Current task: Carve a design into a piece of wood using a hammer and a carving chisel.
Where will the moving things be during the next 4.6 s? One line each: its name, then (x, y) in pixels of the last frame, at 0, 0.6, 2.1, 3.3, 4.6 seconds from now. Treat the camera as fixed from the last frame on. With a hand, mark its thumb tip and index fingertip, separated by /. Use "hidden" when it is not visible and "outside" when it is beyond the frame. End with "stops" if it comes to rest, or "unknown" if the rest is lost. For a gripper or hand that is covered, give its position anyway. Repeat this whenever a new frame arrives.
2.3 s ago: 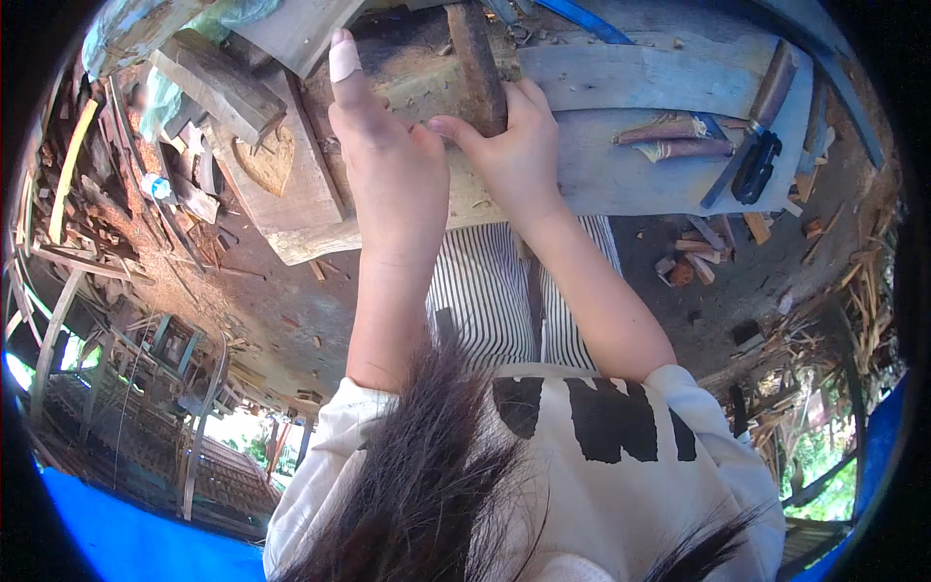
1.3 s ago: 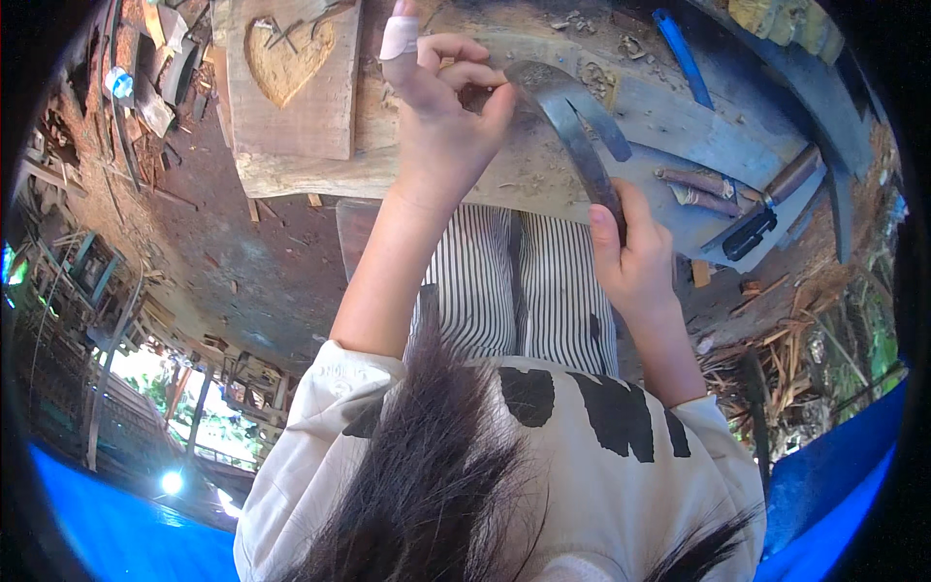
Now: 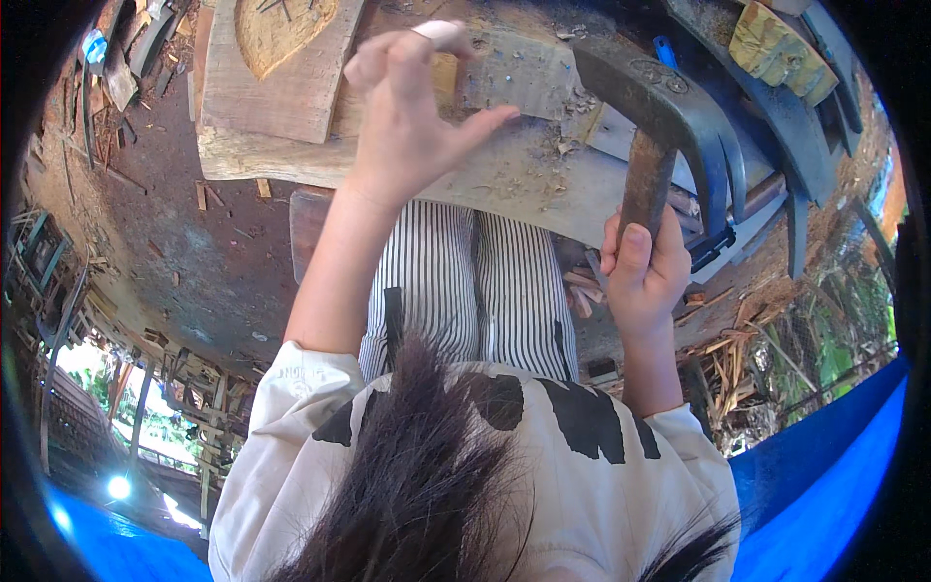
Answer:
claw hammer with wooden handle: (650, 160) (604, 182) (638, 178) (618, 154) (619, 171)
left hand: (505, 112)/(451, 17) (513, 121)/(488, 45) (520, 93)/(483, 11) (516, 109)/(443, 17) (496, 100)/(444, 6)
right hand: (637, 221)/(623, 209) (583, 227)/(597, 201) (616, 231)/(619, 202) (600, 220)/(612, 188) (609, 216)/(604, 218)

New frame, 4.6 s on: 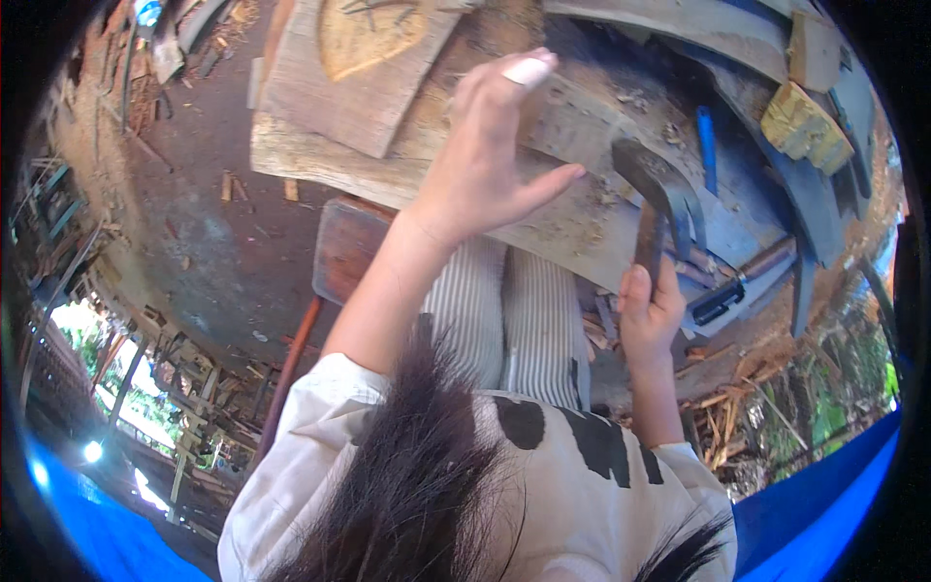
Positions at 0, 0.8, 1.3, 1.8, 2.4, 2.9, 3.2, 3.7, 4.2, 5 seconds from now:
claw hammer with wooden handle: (652, 226) (654, 264) (647, 265) (650, 261) (650, 257) (652, 248) (647, 249) (644, 245) (647, 244) (651, 250)
small metal nail: hidden hidden hidden hidden (388, 9) (575, 162) (570, 150) (564, 149) (566, 148) (523, 161)
left hand: (561, 149)/(539, 56) (364, 15)/(378, 1) (422, 59)/(430, 48) (424, 4)/outside (400, 16)/outside (554, 167)/(563, 114) (560, 150)/(558, 108) (547, 150)/(549, 116) (550, 151)/(550, 116) (514, 172)/(498, 135)
right hand: (638, 266)/(633, 267) (635, 299)/(626, 297) (625, 300)/(619, 290) (630, 290)/(620, 287) (628, 287)/(617, 287) (630, 274)/(618, 276) (626, 275)/(614, 276) (625, 274)/(615, 274) (628, 273)/(620, 269) (620, 284)/(616, 280)

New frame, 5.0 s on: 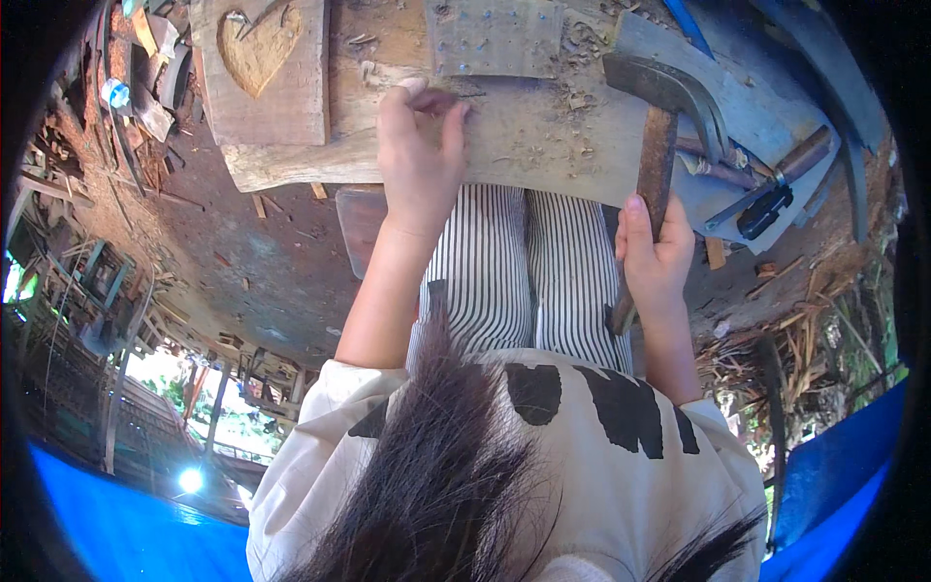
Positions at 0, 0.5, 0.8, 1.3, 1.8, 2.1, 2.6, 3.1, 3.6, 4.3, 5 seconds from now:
claw hammer with wooden handle: (656, 154) (651, 141) (649, 136) (654, 136) (651, 140) (641, 145) (602, 131) (590, 145) (594, 167) (609, 148) (650, 136)
small metal nail: (467, 96) (481, 97) (484, 101) (500, 82) (499, 76) (499, 73) (483, 72) (491, 73) (492, 74) (483, 67) (482, 62)
left hand: (465, 110)/(424, 81) (480, 102)/(459, 80) (489, 110)/(461, 84) (489, 90)/(428, 61) (492, 68)/(482, 44) (491, 74)/(469, 40) (486, 78)/(446, 17) (474, 77)/(445, 26) (464, 82)/(456, 19) (493, 78)/(433, 21) (499, 77)/(434, 5)
right hand: (627, 202)/(625, 199) (628, 189)/(622, 188) (627, 186)/(621, 184) (631, 185)/(625, 180) (630, 187)/(622, 191) (620, 193)/(614, 196) (579, 188)/(578, 183) (574, 203)/(580, 194) (573, 213)/(600, 181) (595, 204)/(608, 168) (621, 197)/(629, 181)

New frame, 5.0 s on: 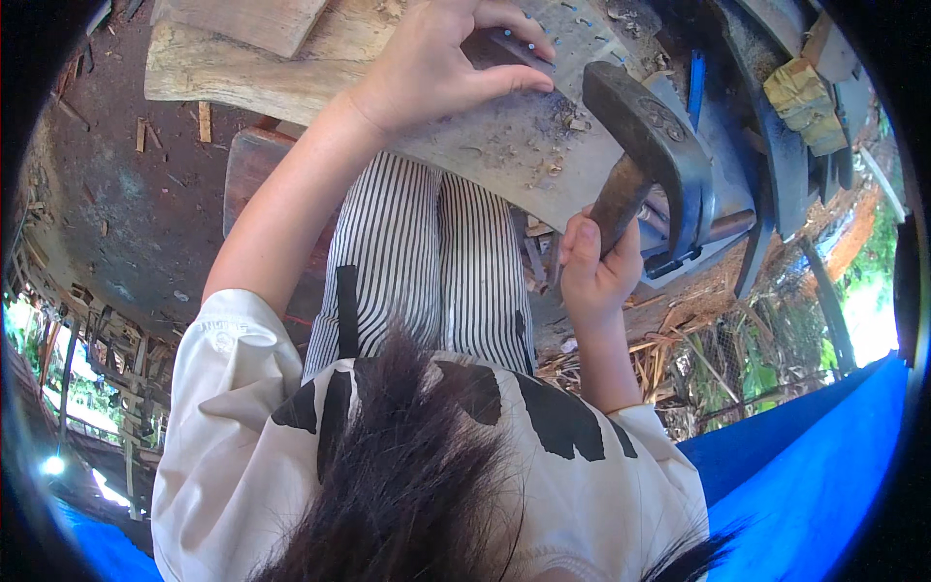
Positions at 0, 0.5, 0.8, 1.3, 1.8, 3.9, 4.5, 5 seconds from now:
claw hammer with wooden handle: (628, 178) (610, 179) (610, 179) (592, 172) (614, 194) (589, 205) (582, 201) (641, 147)
small metal nail: hidden hidden hidden hidden hidden outside (471, 3) outside
left hand: (529, 69)/outside (517, 65)/outside (518, 58)/(524, 15) (522, 60)/(534, 3) (526, 59)/(533, 12) outside (452, 11)/outside outside
right hand: (583, 222)/(590, 209) (573, 219)/(582, 204) (572, 222)/(580, 207) (561, 214)/(591, 178) (565, 218)/(596, 180) (563, 218)/(580, 206) (552, 214)/(567, 215) (598, 173)/(631, 177)

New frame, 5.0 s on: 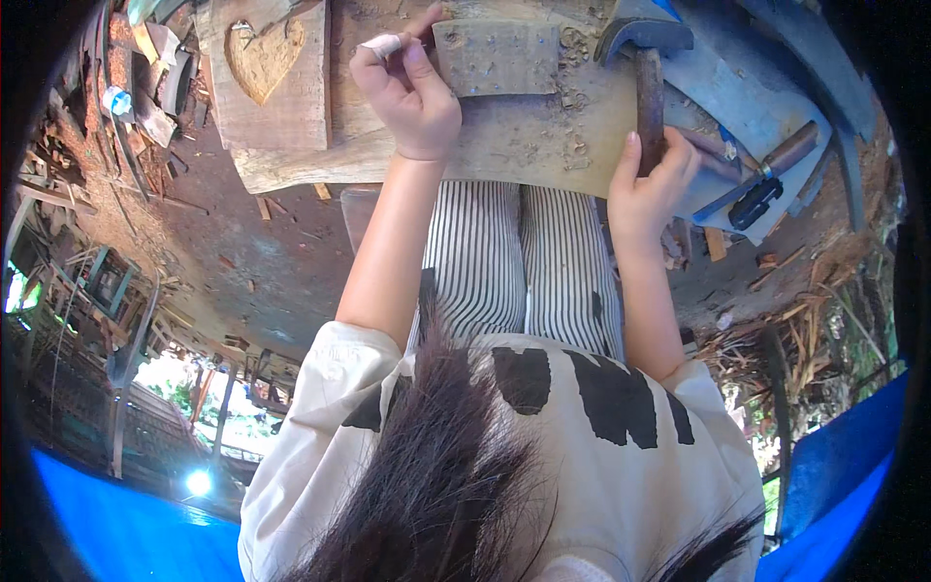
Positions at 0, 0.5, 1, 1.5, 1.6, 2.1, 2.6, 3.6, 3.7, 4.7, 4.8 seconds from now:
claw hammer with wooden handle: (649, 95) (630, 85) (630, 85) (630, 85) (630, 85) (648, 88) (646, 107) (624, 154) (616, 155) (594, 141) (590, 141)
small metal nail: (409, 41) (392, 55) (389, 57) (414, 55) (438, 68) (514, 61) (520, 62) (515, 70) (515, 70) (476, 86) (476, 86)
left hand: (412, 42)/(393, 40) (412, 51)/(414, 45) (415, 49)/(417, 46) (427, 57)/(386, 51) (458, 73)/(389, 59) (515, 71)/(478, 24) (491, 61)/(451, 40) (505, 69)/(487, 37) (514, 73)/(483, 25) (533, 89)/(474, 12) (536, 93)/(466, 9)
right hand: (626, 136)/(662, 127) (503, 82)/outside (501, 71)/outside (564, 88)/(663, 48) (619, 104)/(703, 88) (613, 110)/(674, 99) (615, 112)/(669, 98) (598, 198)/(622, 143) (590, 202)/(609, 150) (584, 175)/(609, 122) (584, 171)/(610, 117)

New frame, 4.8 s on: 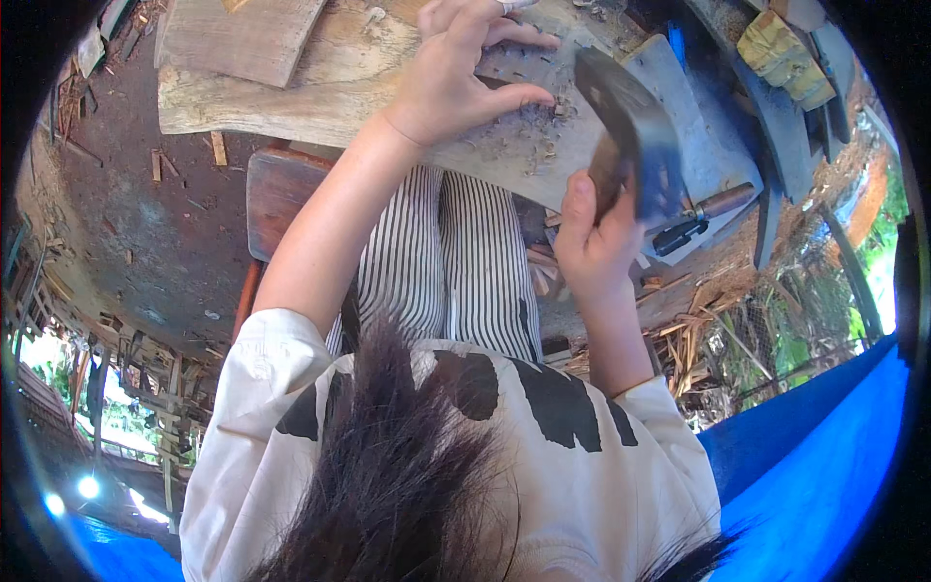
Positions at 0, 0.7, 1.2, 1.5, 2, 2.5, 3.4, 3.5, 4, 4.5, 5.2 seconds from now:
claw hammer with wooden handle: (614, 157) (589, 143) (638, 174) (634, 180) (652, 169) (641, 156) stops
small metal nail: hidden hidden hidden hidden hidden hidden hidden outside outside outside (574, 72)
left hand: (541, 94)/outside (537, 96)/outside (548, 94)/outside (547, 95)/outside (493, 135)/(473, 29) (260, 10)/(176, 29) outside outside outside outside (550, 65)/outside
right hand: (568, 180)/(606, 137) (556, 186)/(579, 142) (575, 194)/(600, 158) (569, 188)/(599, 151) (620, 183)/(654, 155) (628, 153)/(628, 143) (622, 150)/(621, 141) stops

